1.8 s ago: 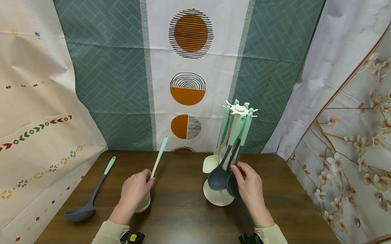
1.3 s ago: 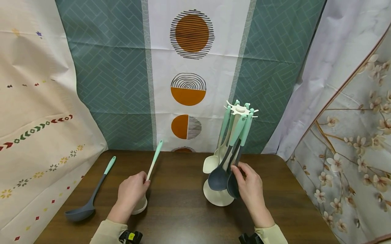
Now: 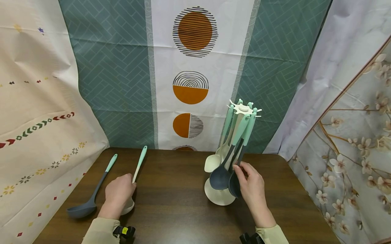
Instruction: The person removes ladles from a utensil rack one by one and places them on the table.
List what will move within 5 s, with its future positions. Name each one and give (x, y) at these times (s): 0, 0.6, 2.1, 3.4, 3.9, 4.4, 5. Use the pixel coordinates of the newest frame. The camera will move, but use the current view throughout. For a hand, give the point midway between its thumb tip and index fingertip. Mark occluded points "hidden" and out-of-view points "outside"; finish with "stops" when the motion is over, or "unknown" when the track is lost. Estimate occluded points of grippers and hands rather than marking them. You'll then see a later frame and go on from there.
cream ladle with mint handle: (134, 180) (129, 182) (123, 184) stops
left hand: (131, 186) (127, 188) (120, 190) (118, 190) (121, 181) (134, 174) (153, 169)

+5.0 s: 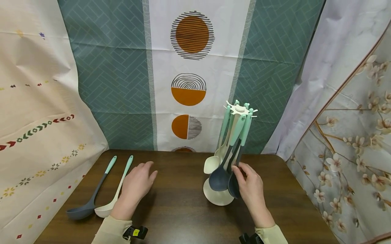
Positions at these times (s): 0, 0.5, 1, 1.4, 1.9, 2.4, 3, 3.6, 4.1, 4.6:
left hand: (152, 169) (170, 167) (184, 165) (195, 163) (205, 162) (213, 156) (218, 152) (221, 152) (220, 154) (218, 155)

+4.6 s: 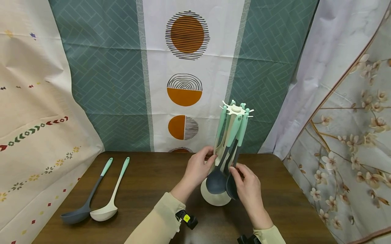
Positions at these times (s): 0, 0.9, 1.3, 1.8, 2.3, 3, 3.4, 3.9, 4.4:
cream ladle with mint handle: (215, 144) (210, 144) (205, 143) (198, 145) (191, 149) (186, 158) (182, 159) (176, 164) (169, 168)
left hand: (215, 155) (210, 154) (206, 154) (198, 155) (192, 159) (186, 167) (181, 169) (174, 173) (168, 176)

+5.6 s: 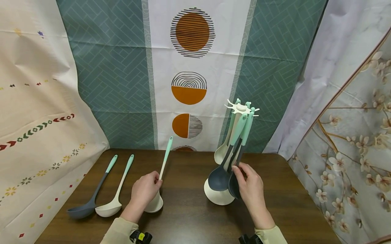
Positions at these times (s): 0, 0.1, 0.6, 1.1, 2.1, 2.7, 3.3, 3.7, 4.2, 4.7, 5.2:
cream ladle with mint handle: (161, 174) (160, 175) (156, 180) (153, 182) (148, 185) (143, 185) stops
left hand: (158, 182) (157, 183) (153, 187) (150, 188) (145, 190) (140, 190) (138, 190) (137, 190) (136, 190) (139, 185) (151, 175)

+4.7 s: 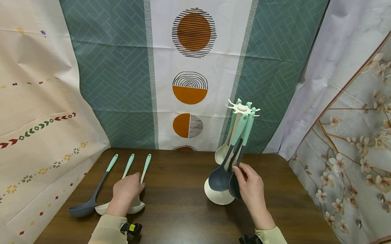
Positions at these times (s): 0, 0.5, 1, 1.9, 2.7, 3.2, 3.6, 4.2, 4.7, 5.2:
left hand: (139, 184) (152, 174) (169, 170) (201, 164) (223, 161) (227, 162) (228, 163) (227, 163) (226, 165) (225, 165)

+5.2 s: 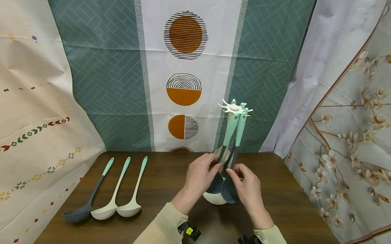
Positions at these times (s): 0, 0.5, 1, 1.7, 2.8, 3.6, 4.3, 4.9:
dark gray ladle with mint handle: (221, 155) (221, 155) (217, 155) (208, 159) (196, 162) (186, 166) (180, 170) (174, 172)
left hand: (219, 165) (219, 164) (216, 164) (207, 168) (194, 172) (184, 175) (177, 178) (171, 180)

